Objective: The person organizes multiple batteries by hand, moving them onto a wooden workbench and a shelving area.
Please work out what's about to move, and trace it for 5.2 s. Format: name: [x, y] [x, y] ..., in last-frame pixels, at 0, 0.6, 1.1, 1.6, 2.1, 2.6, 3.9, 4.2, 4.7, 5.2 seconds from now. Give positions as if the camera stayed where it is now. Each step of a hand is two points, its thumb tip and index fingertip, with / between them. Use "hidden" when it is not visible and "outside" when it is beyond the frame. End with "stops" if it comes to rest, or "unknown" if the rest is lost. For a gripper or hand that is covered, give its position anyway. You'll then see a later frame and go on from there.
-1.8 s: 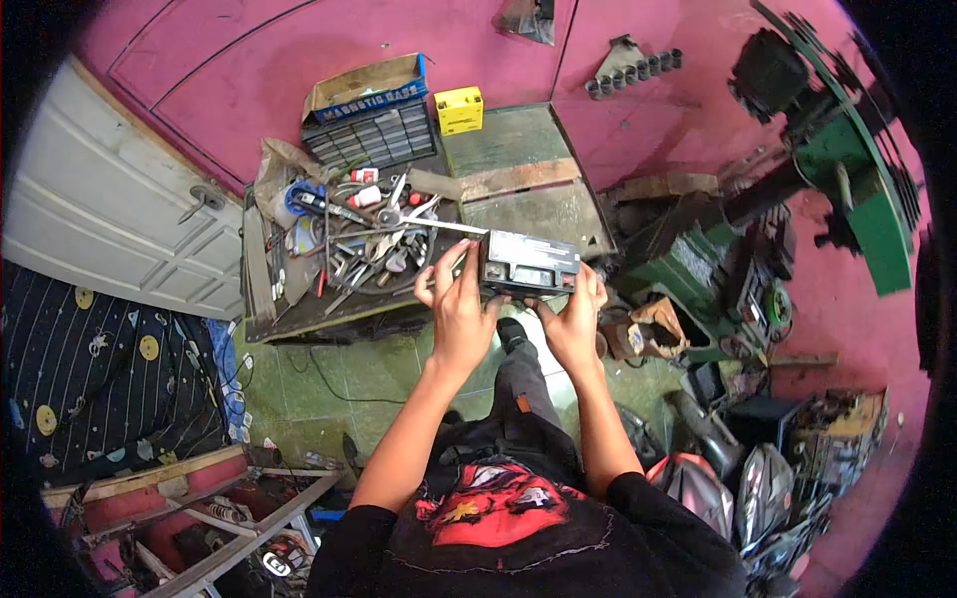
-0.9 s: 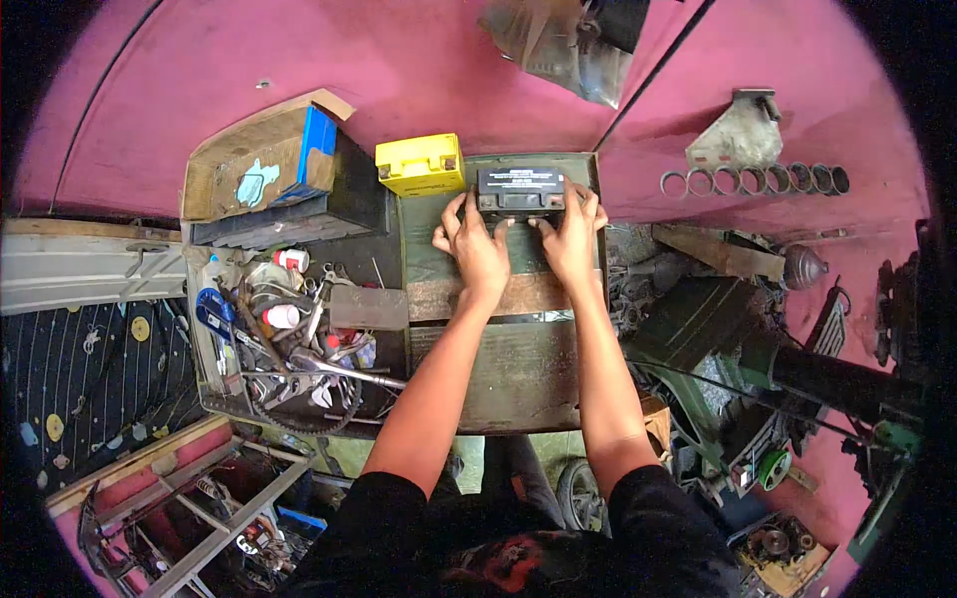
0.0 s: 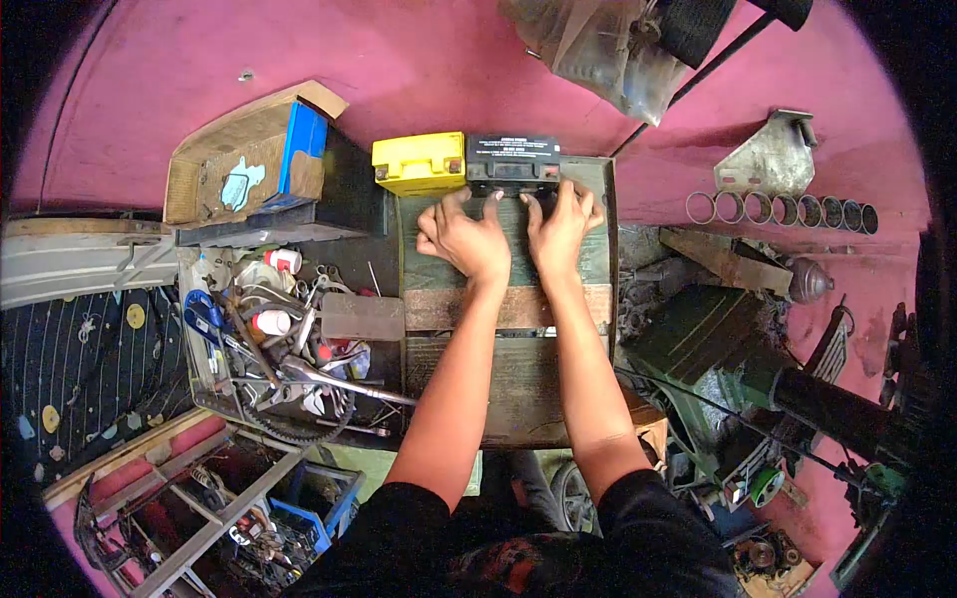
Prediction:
black battery with yellow side label: hidden hidden hidden [302, 536] [302, 536] [302, 536] [303, 537] [303, 539] [309, 581] outside
left hand: [494, 197]/[466, 196] [514, 281]/[502, 272] [426, 509]/[419, 499] [400, 577]/[387, 568] [388, 594]/[385, 590] [373, 597]/[375, 593] [312, 542]/[302, 540] [314, 546]/[305, 541] [325, 585]/[311, 585] outside
right hand: [529, 196]/[553, 172] [534, 247]/[551, 230] [470, 476]/[470, 465] [374, 556]/[364, 548] [349, 585]/[343, 578] [309, 566]/[304, 561] [311, 532]/[293, 527] [311, 536]/[294, 533] [317, 577]/[298, 574] outside

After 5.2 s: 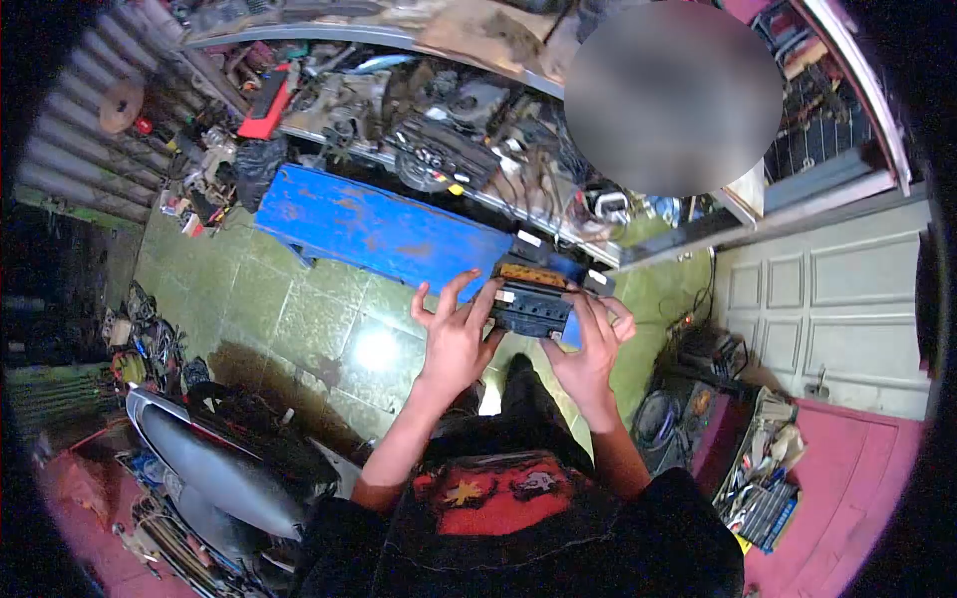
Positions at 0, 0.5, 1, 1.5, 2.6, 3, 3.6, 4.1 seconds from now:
black battery with yellow side label: [532, 302] [471, 144] [453, 11] [456, 10] [469, 4] [457, 9] [473, 6] [474, 4]
dirty brown rag: hidden [486, 14] [503, 22] [516, 29] outside outside outside outside
left hand: [498, 335]/[496, 280] [434, 181]/[423, 107] [426, 36]/outside [427, 27]/outside [463, 32]/outside stops
right hand: [550, 337]/[565, 298] [506, 194]/[526, 130] [469, 40]/outside [528, 55]/[531, 21] outside outside [472, 7]/outside [502, 6]/outside

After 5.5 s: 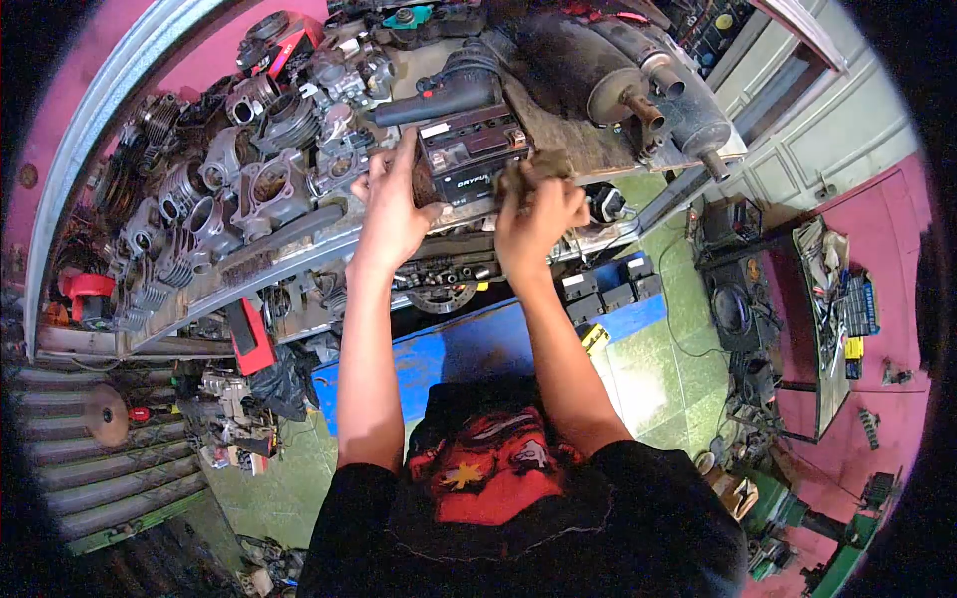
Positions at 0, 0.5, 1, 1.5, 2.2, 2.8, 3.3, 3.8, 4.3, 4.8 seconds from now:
black battery with yellow side label: [474, 152] [473, 155] [456, 163] [467, 146] [466, 157] [471, 152] [492, 140] stops
dirty brown rag: [544, 167] [547, 165] [456, 106] [476, 158] [506, 141] [539, 158] [557, 146] [487, 167] [496, 171] [496, 192]
left hand: [434, 214]/[404, 129] [437, 210]/[408, 127] [442, 210]/[409, 128] [431, 211]/[407, 131] [443, 214]/[410, 133] [453, 212]/[411, 133] [507, 196]/[455, 158] [451, 181]/[481, 118] stops
right hand: [509, 189]/[520, 168] [527, 183]/[531, 162] [476, 124]/[462, 104] [463, 187]/[451, 171] [502, 172]/[497, 146] [507, 186]/[516, 154] [542, 179]/[547, 165] [480, 199]/[465, 175] [485, 197]/[477, 179] [477, 218]/[475, 210]

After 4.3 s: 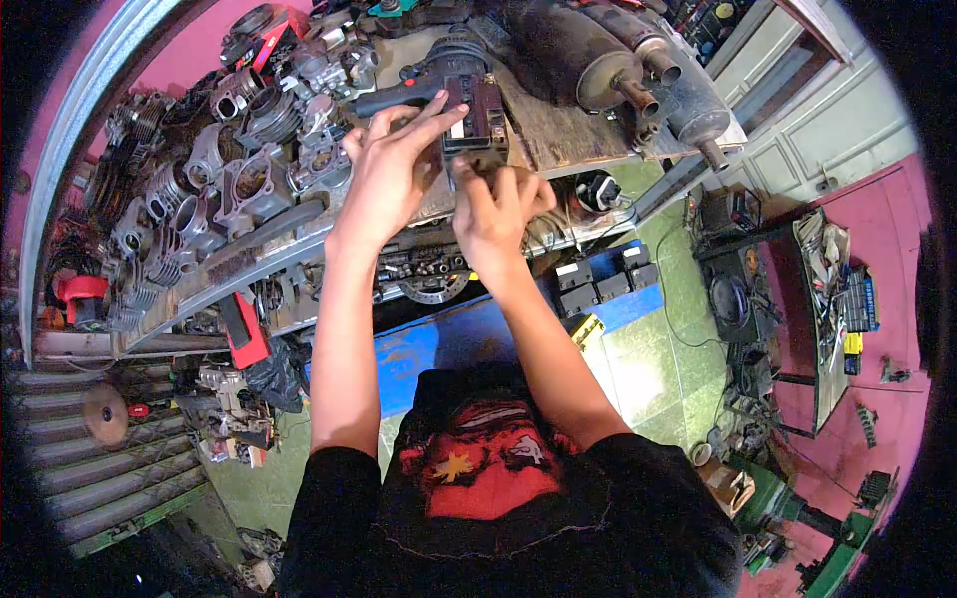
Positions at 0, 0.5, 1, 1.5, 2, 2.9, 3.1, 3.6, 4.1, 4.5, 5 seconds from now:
black battery with yellow side label: [474, 123] [474, 127] [475, 125] [475, 140] [496, 117] [484, 123] [483, 125] [484, 120] [481, 123] [484, 117] [476, 123]
dirty brown rag: [478, 161] [480, 183] [501, 160] [535, 170] [539, 159] [479, 161] [506, 153] [479, 161] [551, 138] [572, 147] [519, 140]
left hand: [426, 172]/[459, 108] [427, 170]/[460, 111] [435, 172]/[459, 112] [432, 151]/[495, 98] [504, 149]/[483, 98] [454, 112]/[452, 84] [456, 116]/[455, 89] [468, 119]/[457, 87] [447, 137]/[451, 91] [487, 142]/[452, 99] [467, 108]/[471, 85]
right hand: [468, 189]/[458, 170] [460, 210]/[457, 202] [489, 185]/[487, 166] [528, 196]/[535, 172] [534, 184]/[544, 160] [469, 186]/[463, 174] [502, 169]/[512, 156] [474, 182]/[468, 163] [550, 155]/[562, 151] [559, 158]/[572, 152] [498, 164]/[504, 152]

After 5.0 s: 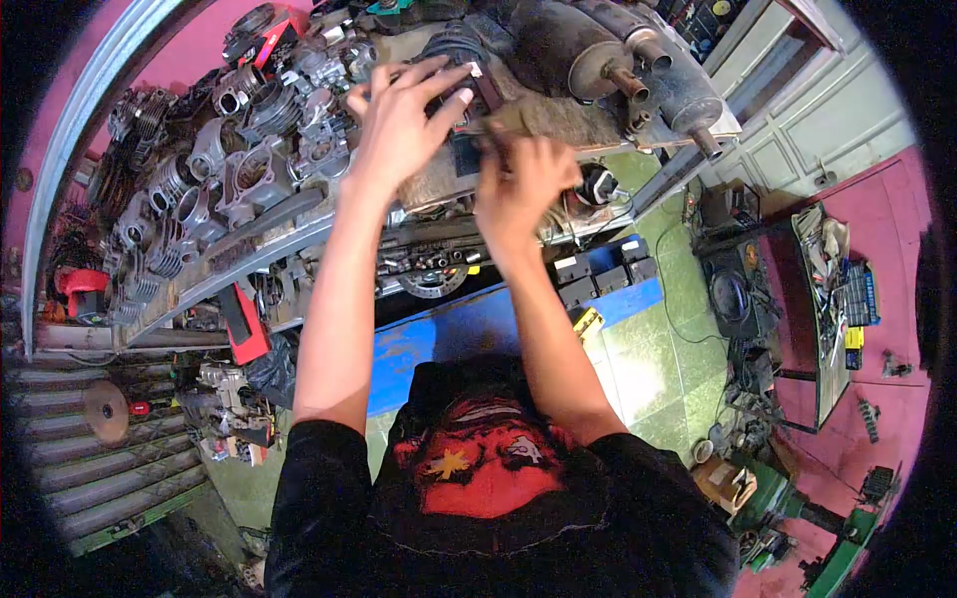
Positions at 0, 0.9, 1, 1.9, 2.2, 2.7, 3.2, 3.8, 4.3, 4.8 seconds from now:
black battery with yellow side label: [470, 111] [479, 113] [478, 113] [477, 121] [478, 116] [470, 117] [449, 114] [438, 114] stops
dirty brown rag: [511, 126] [501, 162] [514, 147] [546, 151] hidden hidden hidden hidden hidden hidden
left hand: [461, 96]/[464, 75] [463, 102]/[467, 82] [463, 102]/[468, 82] [463, 97]/[460, 75] [487, 100]/[467, 65] [472, 97]/[449, 61] [453, 101]/[420, 65] [443, 119]/[404, 67] [440, 135]/[399, 72] [431, 140]/[385, 93]
right hand: [491, 150]/[497, 137] [499, 172]/[500, 164] [508, 157]/[512, 148] [532, 154]/[557, 137] [460, 170]/[515, 136] [468, 177]/[501, 127] [476, 172]/[494, 112] [478, 158]/[486, 94] [470, 138]/[484, 76] [458, 136]/[485, 83]

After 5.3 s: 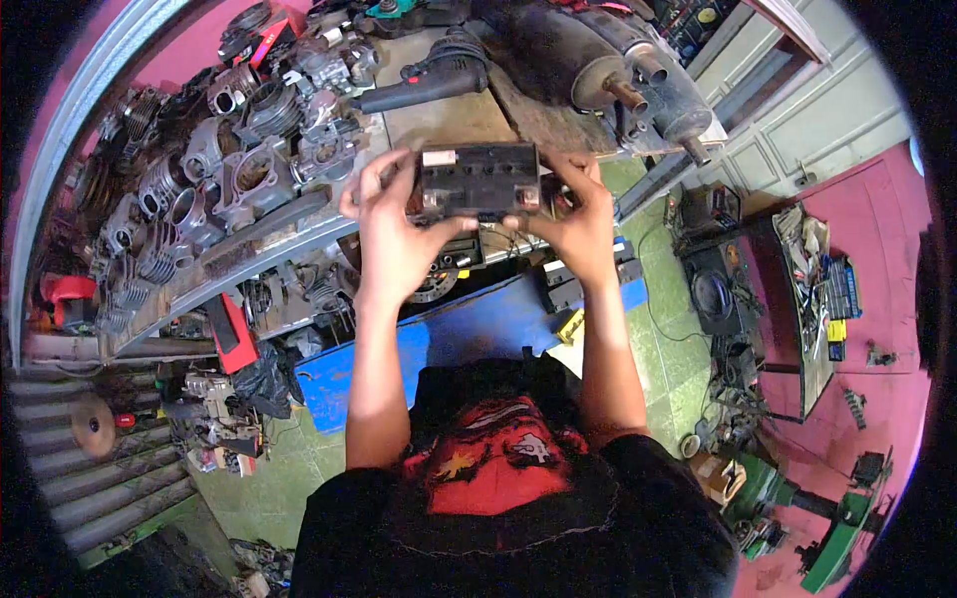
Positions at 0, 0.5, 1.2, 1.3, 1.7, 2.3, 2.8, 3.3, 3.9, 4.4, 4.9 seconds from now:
black battery with yellow side label: [478, 181] [573, 333] [688, 384] [710, 395] [755, 448] [784, 429] [816, 401] [824, 394] [832, 381] [831, 368] [831, 359]
left hand: [470, 229]/[420, 155] [543, 363]/[545, 285] [665, 399]/[693, 340] [689, 410]/[717, 357] [740, 453]/[768, 419] [774, 426]/[792, 411] [808, 399]/[822, 385] [819, 393]/[828, 378] [828, 379]/[835, 367] [827, 368]/[834, 355] [826, 358]/[833, 346]
right hand: [508, 228]/[537, 147] [570, 376]/[610, 323] [676, 416]/[716, 386] [697, 427]/[735, 401] [738, 471]/[766, 461] [772, 445]/[789, 443] [808, 415]/[820, 414] [818, 406]/[828, 402] [829, 390]/[835, 389] [827, 377]/[834, 375] [828, 368]/[834, 366]

